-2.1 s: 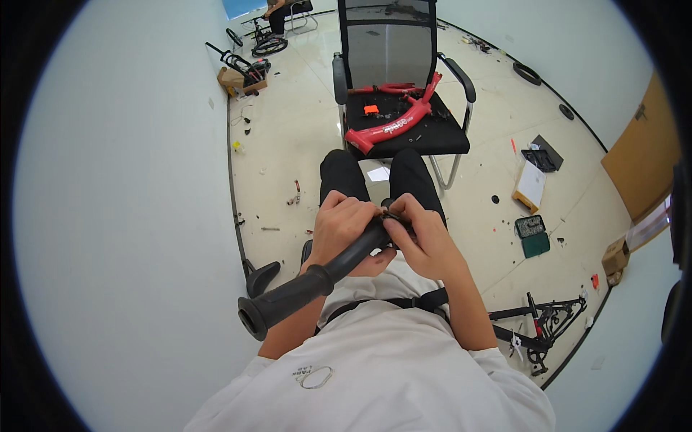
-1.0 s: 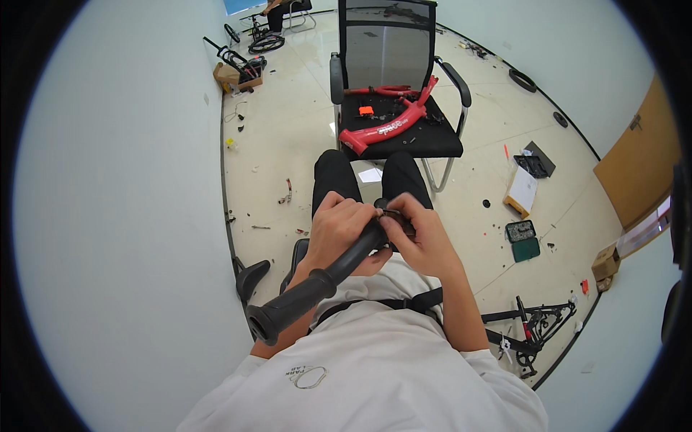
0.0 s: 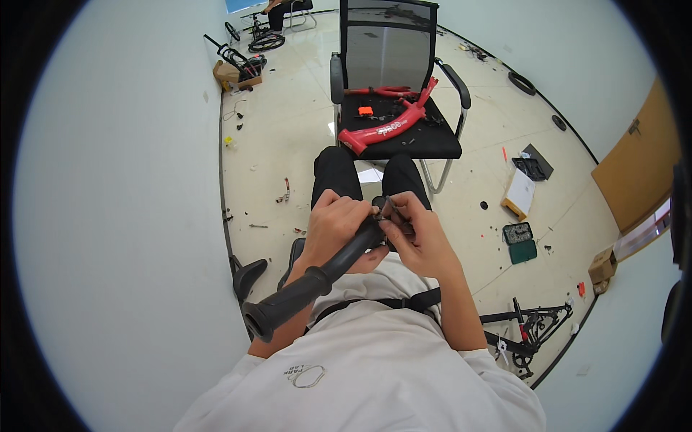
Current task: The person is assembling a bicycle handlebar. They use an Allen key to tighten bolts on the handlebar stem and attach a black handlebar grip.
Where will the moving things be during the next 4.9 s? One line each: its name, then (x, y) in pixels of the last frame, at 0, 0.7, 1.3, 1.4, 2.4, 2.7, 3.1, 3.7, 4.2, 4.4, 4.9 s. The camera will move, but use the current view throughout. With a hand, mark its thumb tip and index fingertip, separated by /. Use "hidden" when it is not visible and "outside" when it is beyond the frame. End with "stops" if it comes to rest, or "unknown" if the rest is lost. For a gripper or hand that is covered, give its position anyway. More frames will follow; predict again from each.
black handlebar with grips: (373, 228) (375, 229) (374, 225) (374, 226) (368, 208) (368, 215) (380, 209) (352, 185) (378, 175) (373, 182) (380, 197)
black handlebar stem: hidden hidden hidden hidden hidden hidden (357, 220) (331, 213) (349, 186) (339, 182) (343, 199)
Allen key: (386, 206) (391, 213) (397, 205) (398, 204) (409, 211) (413, 214) (423, 204) (378, 167) (404, 150) (410, 161) (422, 193)
small black stem faceplate: hidden hidden hidden hidden hidden hidden hidden (356, 183) (385, 171) (382, 181) (389, 198)
left hand: (373, 241)/(371, 219) (377, 242)/(373, 220) (374, 239)/(370, 219) (373, 240)/(369, 219) (375, 225)/(370, 193) (381, 231)/(377, 201) (386, 229)/(378, 196) (342, 197)/(348, 184) (324, 188)/(357, 167) (359, 197)/(353, 163) (368, 211)/(359, 181)
right hand: (385, 219)/(391, 216) (383, 219)/(390, 216) (390, 215)/(396, 216) (394, 212)/(399, 213) (380, 216)/(385, 216) (386, 224)/(385, 217) (394, 213)/(391, 207) (356, 180)/(359, 171) (381, 152)/(379, 156) (387, 163)/(384, 169) (389, 186)/(393, 186)

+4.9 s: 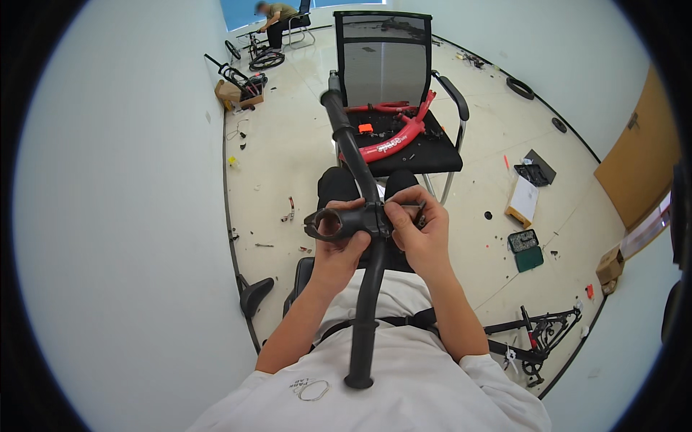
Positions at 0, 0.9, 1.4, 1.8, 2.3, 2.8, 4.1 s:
black handlebar with grips: (377, 219) (389, 225) (390, 226) (392, 227) (370, 229) (370, 231) (418, 220)
black handlebar stem: (341, 222) (352, 221) (354, 222) (356, 224) (338, 227) (338, 225) (352, 218)
Allen key: (418, 213) (444, 223) (433, 225) (434, 226) hidden hidden (404, 274)
small black stem faceplate: (386, 219) (397, 226) (398, 228) (399, 228) hidden hidden (420, 220)
left hand: (366, 234)/(357, 204) (369, 231)/(374, 209) (373, 237)/(374, 211) (376, 238)/(376, 213) (355, 232)/(357, 210) (359, 231)/(357, 210) (363, 227)/(367, 206)
right hand: (386, 208)/(389, 208) (405, 217)/(406, 213) (410, 216)/(409, 213) (408, 218)/(408, 216) (394, 223)/(396, 212) (410, 210)/(405, 223) (431, 198)/(405, 221)

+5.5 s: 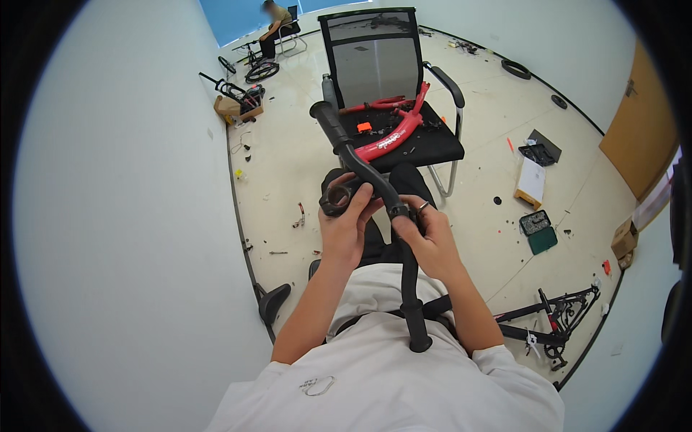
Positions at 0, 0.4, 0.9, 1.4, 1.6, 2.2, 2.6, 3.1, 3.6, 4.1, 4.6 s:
black handlebar with grips: (397, 210) (407, 213) (406, 209) (399, 219) (397, 220) (405, 212) (410, 214) (406, 221) (379, 227) (335, 216) (341, 218)
black handlebar stem: (342, 195) (349, 193) (358, 220) (363, 233) (364, 235) (375, 224) (376, 225) (372, 228) (365, 228) (349, 230) (357, 236)
Allen key: (423, 206) (421, 203) (413, 268) (413, 275) hidden hidden hidden hidden (402, 209) (416, 236) (417, 234)
small black stem faceplate: (400, 212) (410, 213) (411, 203) (400, 213) (399, 214) (408, 202) (413, 213) (408, 219) (371, 213) (336, 207) (341, 212)
left hand: (367, 187)/(357, 173) (369, 190)/(358, 175) (381, 235)/(369, 204) (370, 230)/(381, 215) (372, 231)/(385, 217) (376, 227)/(376, 187) (388, 241)/(381, 207) (388, 244)/(380, 211) (385, 225)/(385, 217) (326, 196)/(352, 216) (334, 194)/(358, 217)
right hand: (391, 221)/(394, 209) (392, 230)/(388, 209) (408, 204)/(408, 223) (407, 203)/(396, 233) (407, 201)/(389, 232) (406, 204)/(396, 224) (421, 194)/(384, 209) (415, 201)/(388, 209) (402, 204)/(377, 212) (424, 194)/(415, 206) (416, 214)/(417, 214)

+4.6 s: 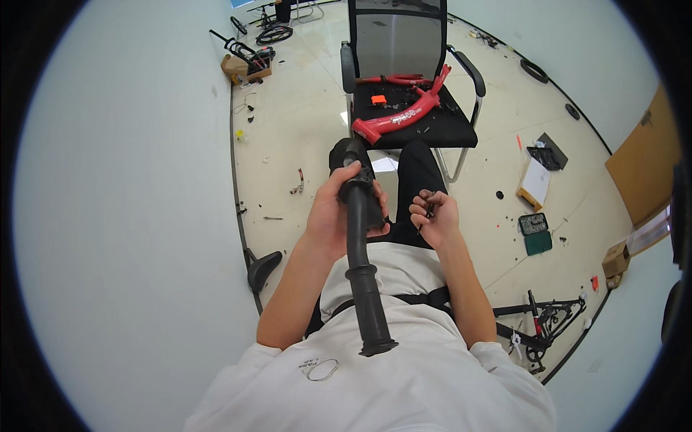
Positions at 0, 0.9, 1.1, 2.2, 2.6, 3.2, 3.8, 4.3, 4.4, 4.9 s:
black handlebar with grips: (357, 190) (380, 197) (380, 202) (339, 179) stops
black handlebar stem: (372, 212) (374, 224) (373, 228) (336, 202) hidden hidden hidden hidden hidden hidden
Allen key: (426, 217) (414, 198) (417, 193) hidden hidden hidden hidden hidden hidden hidden
small black stem faceplate: (358, 184) (380, 191) (380, 196) (342, 173) stops
left hand: (353, 163)/(376, 191) (381, 172)/(394, 198) (381, 181)/(390, 202) (336, 156)/(346, 175) (333, 152)/(350, 173) (333, 151)/(356, 172) (328, 148)/(355, 170) (339, 155)/(358, 173) stops
right hand: (428, 196)/(428, 197) (414, 192)/(414, 196) (409, 204)/(407, 201) (361, 271)/(367, 262) (356, 276)/(358, 265) (356, 271)/(367, 266) (352, 272)/(362, 271) (363, 276)/(372, 272) stops

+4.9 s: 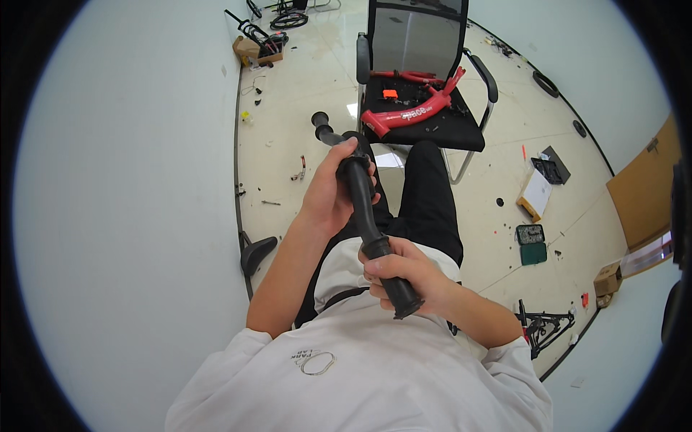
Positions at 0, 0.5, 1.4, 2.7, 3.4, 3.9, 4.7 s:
black handlebar with grips: (354, 166) (357, 167) (360, 167) (368, 167) (365, 169) (361, 167) (368, 165)
small black stem faceplate: (357, 159) (360, 158) (363, 160) (374, 165) (369, 167) (361, 166) (370, 164)
left hand: (349, 139)/(365, 162) (348, 137)/(369, 160) (353, 141)/(373, 163) (366, 151)/(373, 165) (355, 150)/(375, 170) (340, 154)/(374, 161) (358, 169)/(377, 170)
right hand: (364, 266)/(371, 263) (364, 263)/(373, 262) (366, 261)/(378, 261) (393, 271)/(411, 270) (389, 282)/(390, 277) (393, 284)/(390, 279) (401, 288)/(400, 285)

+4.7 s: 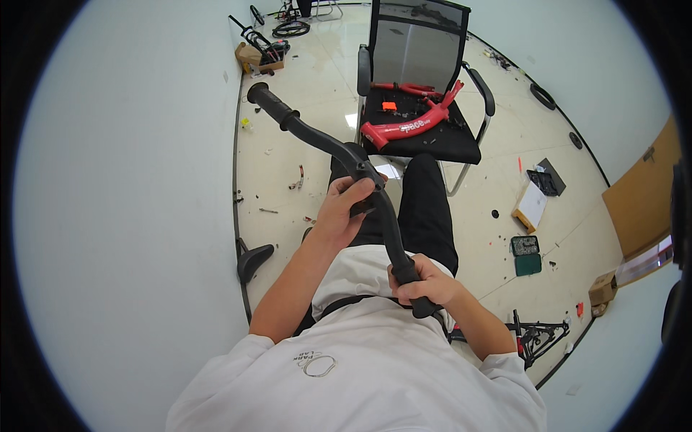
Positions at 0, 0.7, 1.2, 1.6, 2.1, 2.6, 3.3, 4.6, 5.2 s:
black handlebar with grips: (369, 176) (377, 186) (433, 194) (440, 198) (450, 204) (451, 211) (451, 200) (440, 199) (420, 192)
black handlebar stem: (360, 205) (355, 195) (394, 197) (417, 182) (427, 194) hidden hidden (421, 201) (401, 190)
Allen key: hidden (438, 216) (463, 185) hidden hidden hidden hidden (469, 204) hidden
small black stem faceplate: (370, 175) (379, 186) (433, 194) (440, 198) (450, 208) (449, 213) (456, 201) hidden (489, 275)
left hand: (358, 179)/(377, 181) (377, 196)/(380, 192) (419, 177)/(413, 190) (439, 151)/(437, 159) (456, 172)/(446, 175) (459, 180)/(445, 181) (459, 181)/(446, 180) (450, 174)/(438, 184) (419, 167)/(416, 177)
right hand: (398, 296)/(397, 293) (407, 237)/(409, 235) (427, 203)/(429, 191) (434, 204)/(434, 199) (433, 212)/(443, 209) (441, 224)/(447, 218) (446, 209)/(450, 213) (439, 207)/(444, 206) (440, 216)/(433, 223)

